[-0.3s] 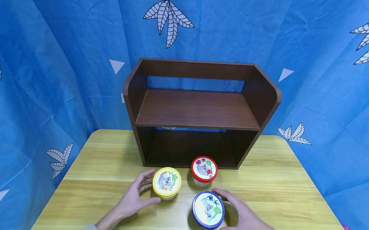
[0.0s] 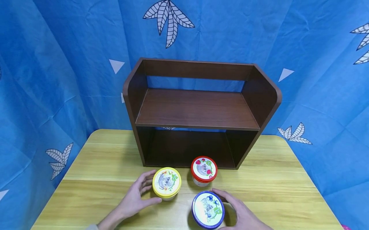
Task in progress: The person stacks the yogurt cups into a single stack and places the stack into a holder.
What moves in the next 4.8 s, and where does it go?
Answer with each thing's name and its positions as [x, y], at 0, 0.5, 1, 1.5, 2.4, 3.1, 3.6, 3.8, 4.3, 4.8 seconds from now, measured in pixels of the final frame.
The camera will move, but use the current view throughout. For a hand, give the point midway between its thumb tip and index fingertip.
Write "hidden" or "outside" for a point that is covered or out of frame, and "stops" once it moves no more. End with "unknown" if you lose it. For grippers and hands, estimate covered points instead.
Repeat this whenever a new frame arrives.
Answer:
yogurt cup with blue lid: [208, 210] [208, 210] [208, 210] [208, 210] [210, 204] [207, 194] [200, 191] [197, 189] [190, 182] [186, 174]
right hand: [214, 205] [212, 204] [212, 204] [212, 205] [215, 201] [213, 190] [206, 187] [202, 186] [196, 179] [191, 171]

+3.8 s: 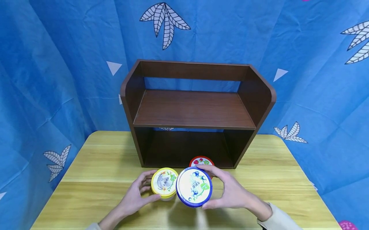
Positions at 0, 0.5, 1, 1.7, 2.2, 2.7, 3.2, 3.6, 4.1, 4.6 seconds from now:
yogurt cup with blue lid: [194, 188] [187, 181] [184, 173] [176, 169] [172, 170] [168, 172] stops
right hand: [200, 184] [193, 178] [189, 170] [182, 167] [178, 167] [174, 168] [172, 167] [172, 167] [175, 167] [182, 167]

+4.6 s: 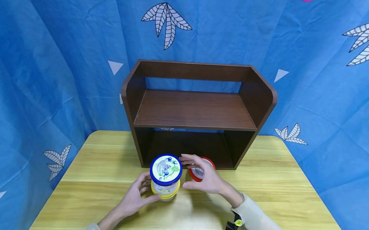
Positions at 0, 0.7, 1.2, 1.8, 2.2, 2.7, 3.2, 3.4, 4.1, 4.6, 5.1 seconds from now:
right hand: [182, 168] [199, 166] [209, 162] [216, 162] [216, 163] [213, 167] [209, 169] [207, 169] [205, 170] [205, 169] [210, 170]

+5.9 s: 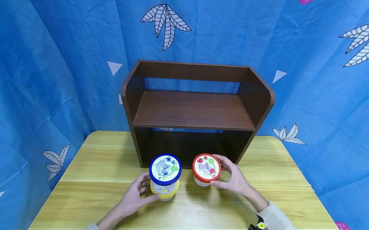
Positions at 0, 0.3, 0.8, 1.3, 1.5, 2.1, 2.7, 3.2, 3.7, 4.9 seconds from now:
yogurt cup with red lid: [206, 170] [205, 169] [204, 163] [203, 158] [202, 157] [199, 155] [194, 150] [187, 150] [181, 152] [170, 156]
right hand: [212, 168] [211, 166] [210, 161] [209, 157] [209, 156] [206, 154] [200, 149] [195, 147] [188, 149] [178, 150]

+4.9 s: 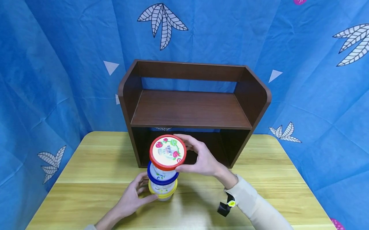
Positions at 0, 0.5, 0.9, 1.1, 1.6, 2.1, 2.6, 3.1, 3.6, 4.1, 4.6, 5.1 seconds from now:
right hand: [176, 150] [173, 149] [172, 148] [172, 148] [173, 148] [183, 147] [202, 144] [224, 139] [246, 131] [268, 116] [273, 102] [270, 98]

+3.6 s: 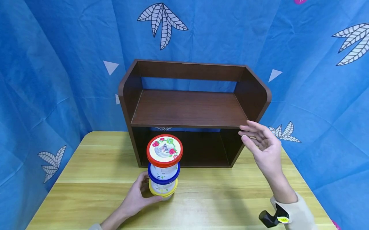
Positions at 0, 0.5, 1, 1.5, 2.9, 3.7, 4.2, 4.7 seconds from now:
yogurt cup with red lid: [165, 155] [165, 155] [165, 155] [165, 155] [165, 155] [164, 155] [165, 152] [165, 147]
right hand: [245, 130] [268, 116] [273, 102] [270, 98] [267, 96] stops

